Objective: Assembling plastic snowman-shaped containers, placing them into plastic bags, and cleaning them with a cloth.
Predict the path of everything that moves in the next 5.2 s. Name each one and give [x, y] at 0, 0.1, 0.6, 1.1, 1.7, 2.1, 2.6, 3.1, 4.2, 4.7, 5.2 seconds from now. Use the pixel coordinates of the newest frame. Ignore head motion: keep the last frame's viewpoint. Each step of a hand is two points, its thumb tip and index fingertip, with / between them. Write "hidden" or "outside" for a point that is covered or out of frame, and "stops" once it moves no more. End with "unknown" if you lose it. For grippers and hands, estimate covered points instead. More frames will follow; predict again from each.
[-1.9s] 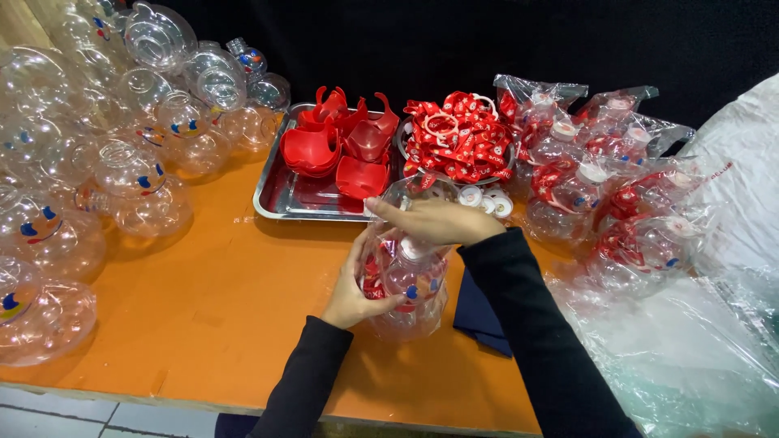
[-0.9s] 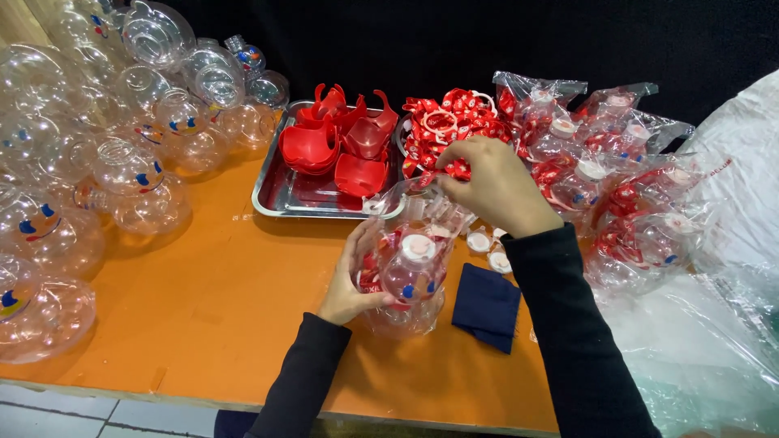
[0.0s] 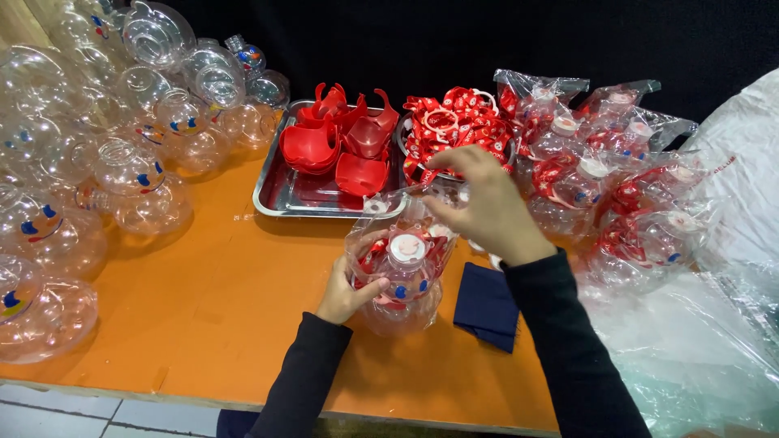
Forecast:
left hand: [396, 277]/[390, 241] [399, 278]/[390, 240] [397, 278]/[391, 243] [399, 282]/[389, 235] [397, 282]/[387, 234] [399, 286]/[390, 234] [390, 288]/[367, 219] [381, 262]/[375, 232] [354, 234]/[354, 221] [360, 239]/[359, 226] [355, 232]/[359, 230]
right hand: [426, 205]/[426, 171] [416, 205]/[407, 177] [396, 206]/[394, 198] [389, 204]/[391, 197] [379, 216]/[379, 182] [372, 194]/[370, 168] [440, 246]/[436, 227] [448, 233]/[445, 226] [480, 240]/[476, 210] [476, 233]/[475, 210] [487, 236]/[482, 230]

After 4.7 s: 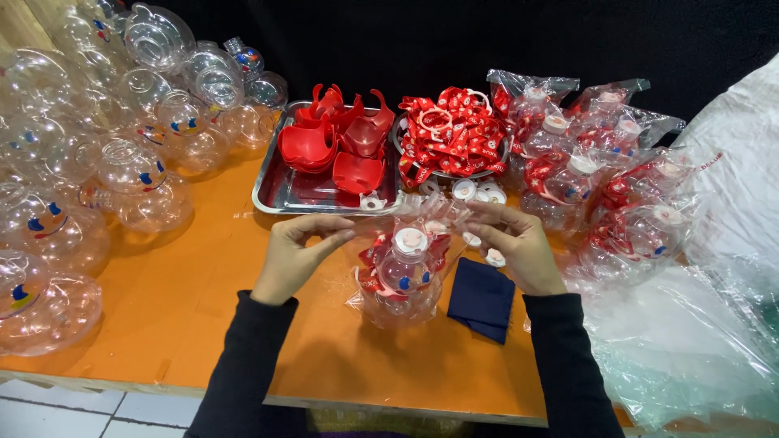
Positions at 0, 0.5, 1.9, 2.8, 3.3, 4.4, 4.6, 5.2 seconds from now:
left hand: [354, 234]/[353, 222] [350, 227]/[354, 226] [341, 213]/[355, 210] [346, 218]/[354, 214] [364, 219]/[360, 212] [361, 217]/[359, 211] [361, 214]/[356, 211] [358, 228]/[367, 210]
right hand: [467, 227]/[466, 205] [479, 230]/[474, 225] [484, 226]/[477, 226] [483, 236]/[483, 243] [485, 235]/[483, 243] [493, 220]/[478, 227] [487, 219]/[472, 222] [499, 224]/[495, 230]

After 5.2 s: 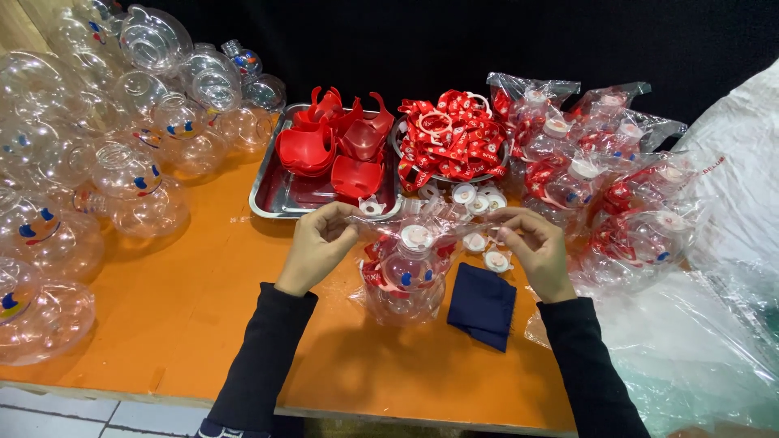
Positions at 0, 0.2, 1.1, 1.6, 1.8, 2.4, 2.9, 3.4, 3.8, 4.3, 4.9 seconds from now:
bagged snowman bottle with red strap: [407, 266] [407, 268] [406, 270] [406, 271] [405, 270] [404, 270] [405, 270] [407, 256] [418, 252] [413, 267] [415, 260]
left hand: [357, 233]/[366, 215] [378, 251]/[380, 213] [365, 227]/[374, 223] [364, 235]/[372, 204] [378, 245]/[383, 228] [372, 221]/[385, 213] [407, 328]/[400, 256] [393, 301]/[378, 270] [404, 320]/[391, 281] [407, 335]/[390, 279] [393, 311]/[382, 247]
right hand: [500, 230]/[496, 235] [474, 237]/[478, 208] [455, 230]/[453, 223] [454, 245]/[459, 195] [450, 242]/[446, 221] [451, 240]/[447, 226] [433, 306]/[454, 242] [398, 323]/[430, 254] [409, 307]/[435, 255] [414, 314]/[455, 254] [378, 300]/[453, 250]

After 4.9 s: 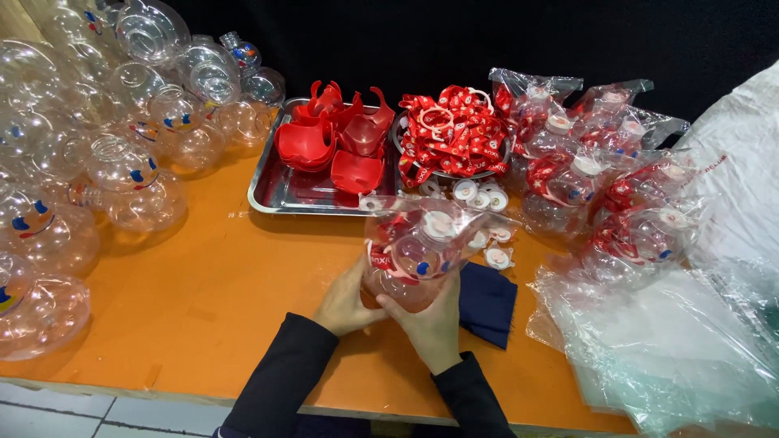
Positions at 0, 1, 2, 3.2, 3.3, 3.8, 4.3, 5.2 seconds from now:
bagged snowman bottle with red strap: [417, 255] [569, 221] [575, 236] [567, 236] stops
left hand: [395, 307]/[384, 242] [388, 288]/[378, 245] [387, 295]/[379, 252] [362, 260]/[342, 233] [351, 253]/[330, 228] [307, 221]/[280, 201] [303, 202]/[285, 188] [183, 197]/[96, 209]
right hand: [380, 296]/[455, 246] [521, 254]/[605, 234] [533, 264]/[595, 265] [455, 265]/[468, 248] [430, 260]/[441, 242] [342, 227]/[355, 202] [336, 229]/[351, 204] [338, 232]/[354, 207]

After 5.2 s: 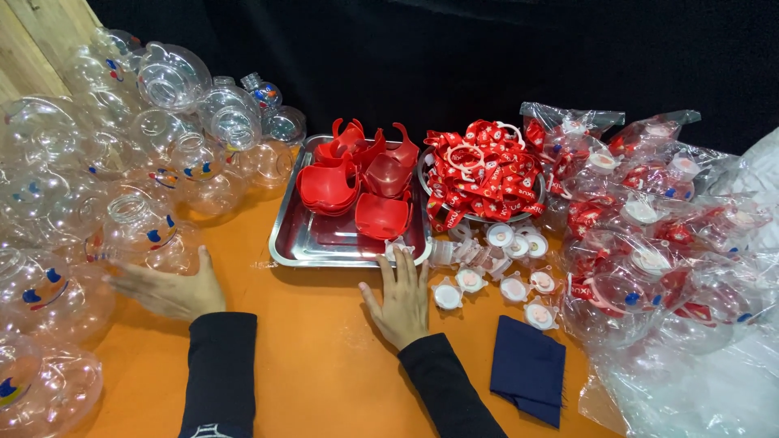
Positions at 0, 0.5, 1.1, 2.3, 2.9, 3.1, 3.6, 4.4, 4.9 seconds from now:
empty clear snowman bottle: [151, 238] [202, 238] [336, 296] [396, 355] [368, 328] [367, 321] stops
navy blue cloth: [527, 369] [527, 369] [527, 369] [527, 358] [475, 384] [450, 394] [442, 391] [449, 384] [447, 390]
left hand: [201, 245]/[112, 266] [250, 250]/[169, 254] [360, 323]/[303, 280] [401, 401]/[365, 312] [388, 365]/[327, 296] [383, 363]/[314, 297] [428, 396]/[402, 389] [435, 363]/[450, 361] [438, 377]/[442, 364]
right hand: [363, 284]/[379, 255] [368, 283]/[385, 256] [391, 319]/[401, 272] [485, 372]/[522, 336] [448, 418]/[469, 360] [448, 437]/[458, 369] [449, 386]/[463, 351] [475, 370]/[470, 345] [477, 366]/[462, 357]

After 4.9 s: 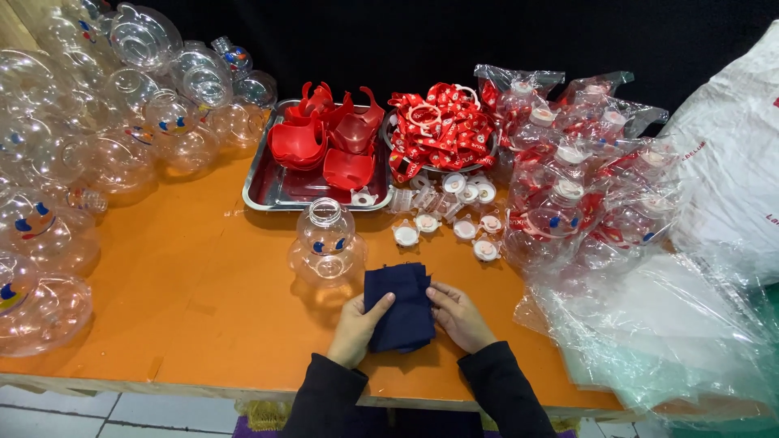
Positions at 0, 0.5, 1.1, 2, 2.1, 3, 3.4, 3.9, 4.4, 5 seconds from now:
navy blue cloth: [399, 307] [406, 302] [406, 304] [411, 308] [408, 308] [399, 292] [389, 289] [390, 298] [387, 299] [387, 305]
left hand: [392, 296]/[398, 290] [392, 305]/[396, 285] [394, 307]/[392, 292] [397, 307]/[393, 289] [396, 308]/[393, 285] [359, 299]/[358, 278] [385, 305]/[374, 292] [377, 308]/[373, 294] [388, 312]/[372, 290] [386, 319]/[371, 300]
right hand: [428, 291]/[416, 285] [422, 302]/[419, 292] [424, 302]/[420, 291] [425, 299]/[415, 293] [427, 298]/[416, 286] [429, 300]/[430, 273] [428, 305]/[425, 276] [423, 304]/[419, 286] [417, 307]/[417, 287] [428, 299]/[417, 292]

